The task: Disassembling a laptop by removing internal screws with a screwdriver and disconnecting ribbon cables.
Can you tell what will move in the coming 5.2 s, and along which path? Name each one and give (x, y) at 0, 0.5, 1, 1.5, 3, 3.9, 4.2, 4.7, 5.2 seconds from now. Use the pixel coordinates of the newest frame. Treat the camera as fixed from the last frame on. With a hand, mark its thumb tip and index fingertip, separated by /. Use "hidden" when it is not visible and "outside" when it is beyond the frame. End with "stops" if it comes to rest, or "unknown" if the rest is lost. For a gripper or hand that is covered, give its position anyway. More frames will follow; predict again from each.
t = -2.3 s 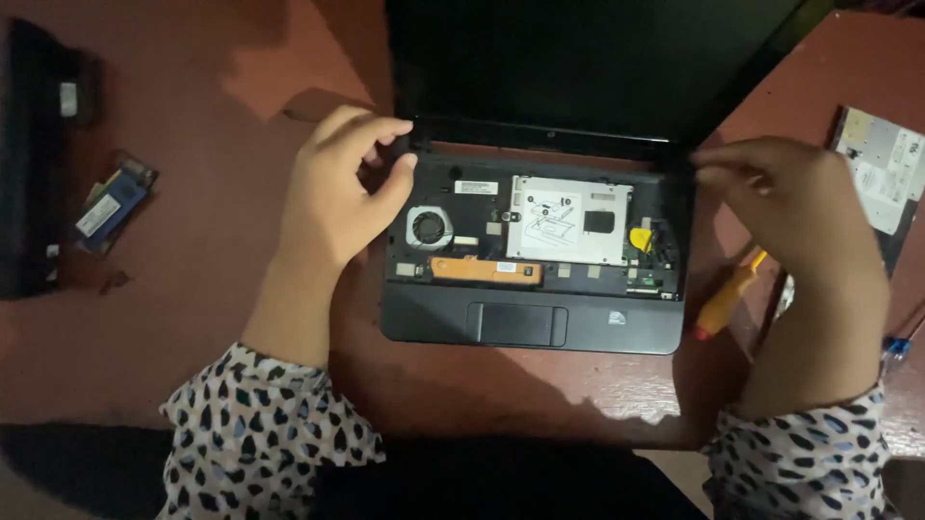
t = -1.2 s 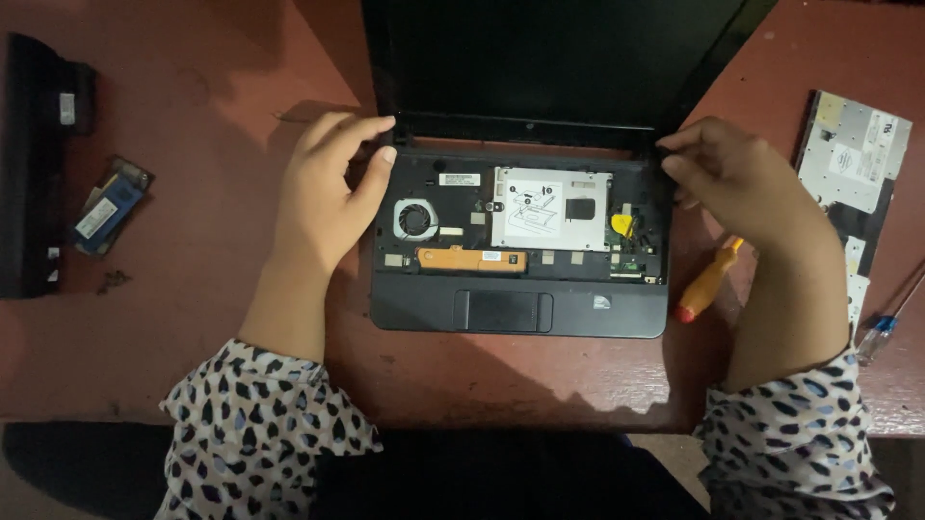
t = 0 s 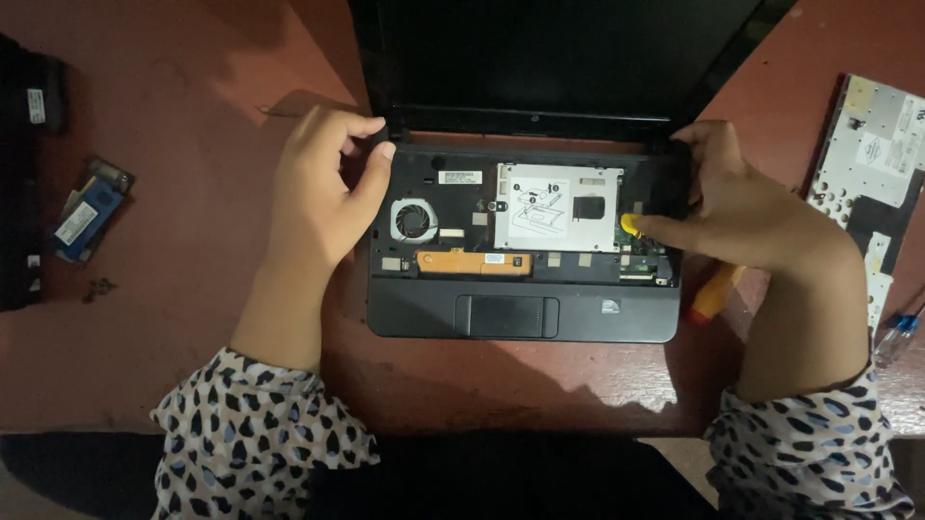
black laptop: (528, 202) (525, 203) (522, 201) (532, 199) (533, 185) (612, 74) (670, 110) (785, 130) (778, 143)
left hand: (383, 148)/(380, 127) (383, 148)/(381, 129) (379, 144)/(379, 123) (501, 254)/(408, 136) (444, 318)/(423, 250) (421, 113)/(461, 72) (597, 172)/(620, 160) (789, 182)/(758, 114) (903, 256)/outside
right hand: (637, 226)/(678, 143) (641, 218)/(671, 146) (677, 215)/(681, 135) (633, 306)/(686, 134) (611, 340)/(628, 277) (853, 150)/(895, 118) outside outside outside

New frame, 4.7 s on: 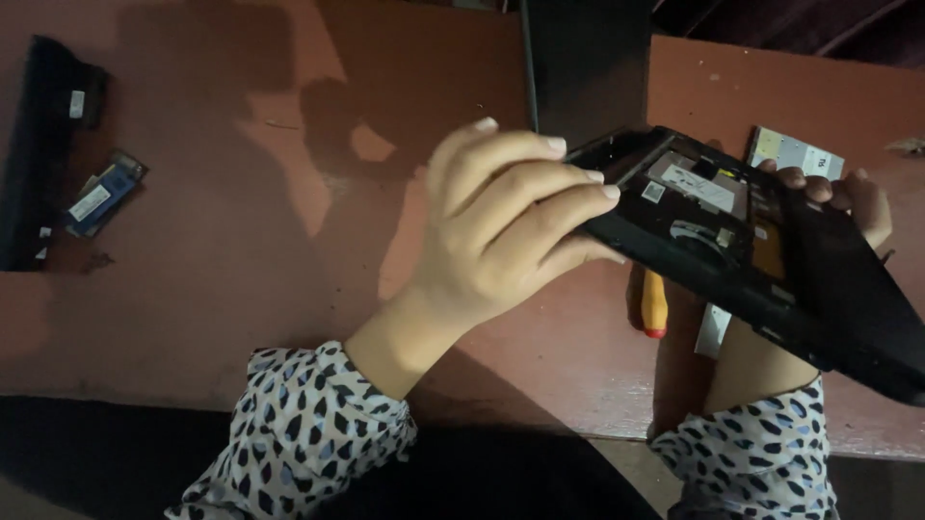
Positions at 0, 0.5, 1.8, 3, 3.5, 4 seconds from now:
black laptop: (672, 188) (678, 194) (568, 165) (435, 238) (429, 249) (416, 277)
left hand: (640, 243)/(604, 193) (719, 304)/(736, 292) (441, 225)/(448, 242) (327, 328)/(327, 280) (393, 381)/(383, 317) outside/(518, 473)
right hand: (864, 181)/(835, 220) (877, 181)/(850, 207) (787, 208)/(780, 222) (536, 346)/(529, 286) (582, 312)/(583, 274) (596, 332)/(587, 308)

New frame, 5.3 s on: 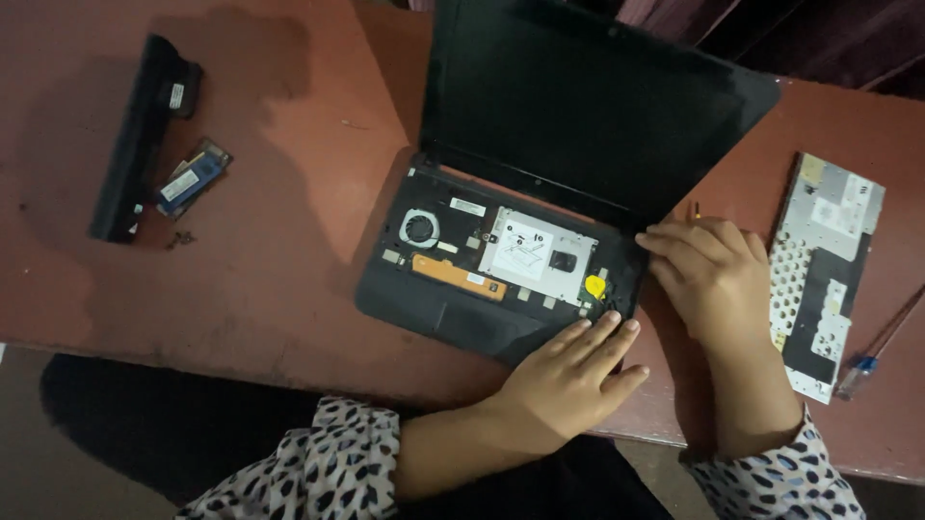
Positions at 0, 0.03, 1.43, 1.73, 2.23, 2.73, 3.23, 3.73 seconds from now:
left hand: (631, 375)/(637, 365) (618, 394)/(637, 367) (547, 342)/(510, 236) (539, 359)/(499, 225) (504, 323)/(433, 203) (505, 314)/(441, 205) (524, 309)/(489, 228) (393, 321)/(381, 272)
right hand: (655, 246)/(642, 236) (656, 249)/(642, 237) (531, 314)/(554, 241) (523, 314)/(575, 222) (556, 302)/(614, 215) (582, 288)/(646, 207) (572, 295)/(615, 231) (721, 287)/(699, 278)

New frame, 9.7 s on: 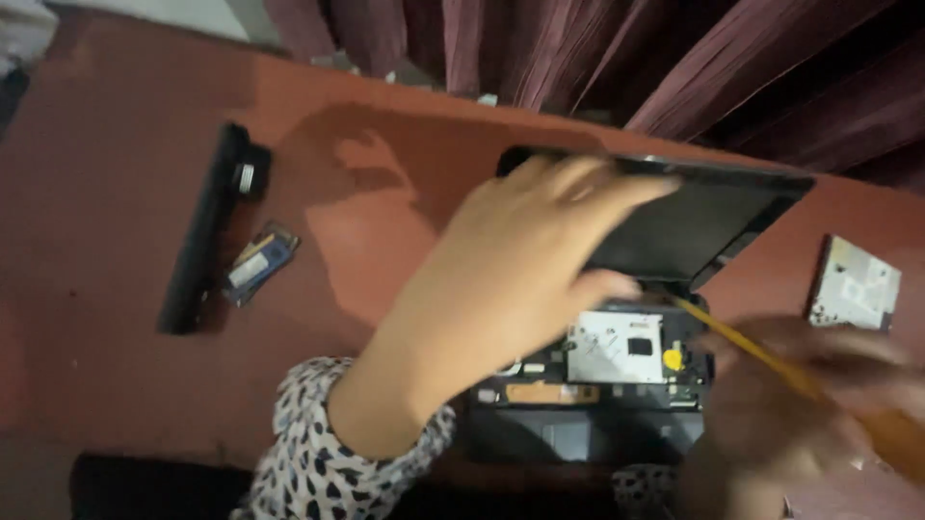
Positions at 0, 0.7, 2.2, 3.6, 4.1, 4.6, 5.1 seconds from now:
black laptop: (607, 329) (577, 312) (559, 299) (566, 308) stops
yellow screwdriver with red cap: (817, 390) (598, 334) (561, 332) (572, 338) (564, 338) (558, 328) (554, 334)
left hand: (629, 298)/(657, 190) (468, 322)/(472, 322) (520, 256)/(489, 216) (510, 252)/(481, 213) (506, 248)/(483, 210) (504, 247)/(479, 222) (509, 245)/(479, 224)
right hand: (816, 412)/(768, 345) (555, 344)/(577, 319) (523, 349)/(549, 293) (526, 345)/(571, 300) (529, 353)/(576, 310) (538, 344)/(578, 299) (517, 339)/(565, 294)

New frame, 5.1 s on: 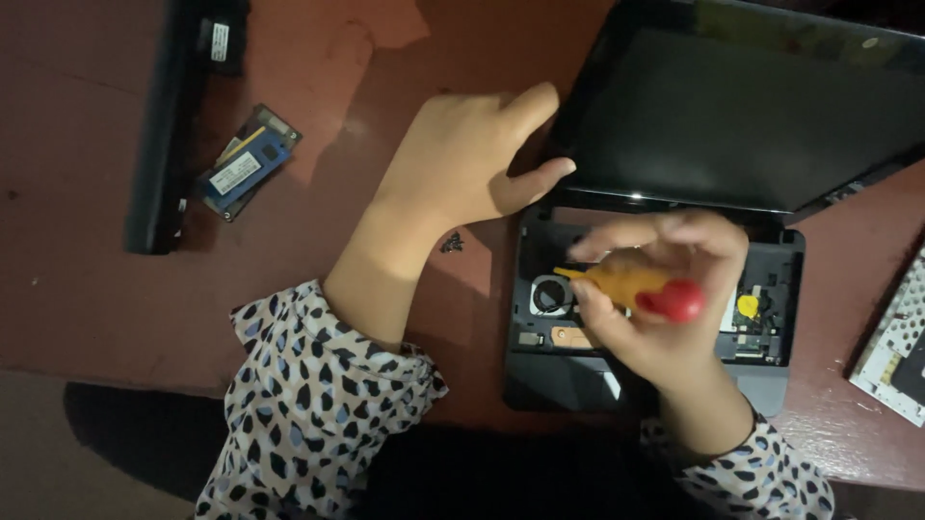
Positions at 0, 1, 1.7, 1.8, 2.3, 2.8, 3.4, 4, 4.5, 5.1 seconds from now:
yellow screwdriver with red cap: (636, 286) (648, 281) (653, 275) (655, 284) (643, 289) (632, 275) (654, 271) (653, 278) (641, 283) (649, 264)
right hand: (580, 286)/(662, 235) (584, 302)/(673, 220) (582, 288)/(690, 220) (593, 304)/(683, 213) (583, 294)/(651, 234) (606, 303)/(662, 221) (589, 286)/(680, 236) (591, 270)/(662, 242) (595, 304)/(663, 237) (589, 282)/(674, 224)

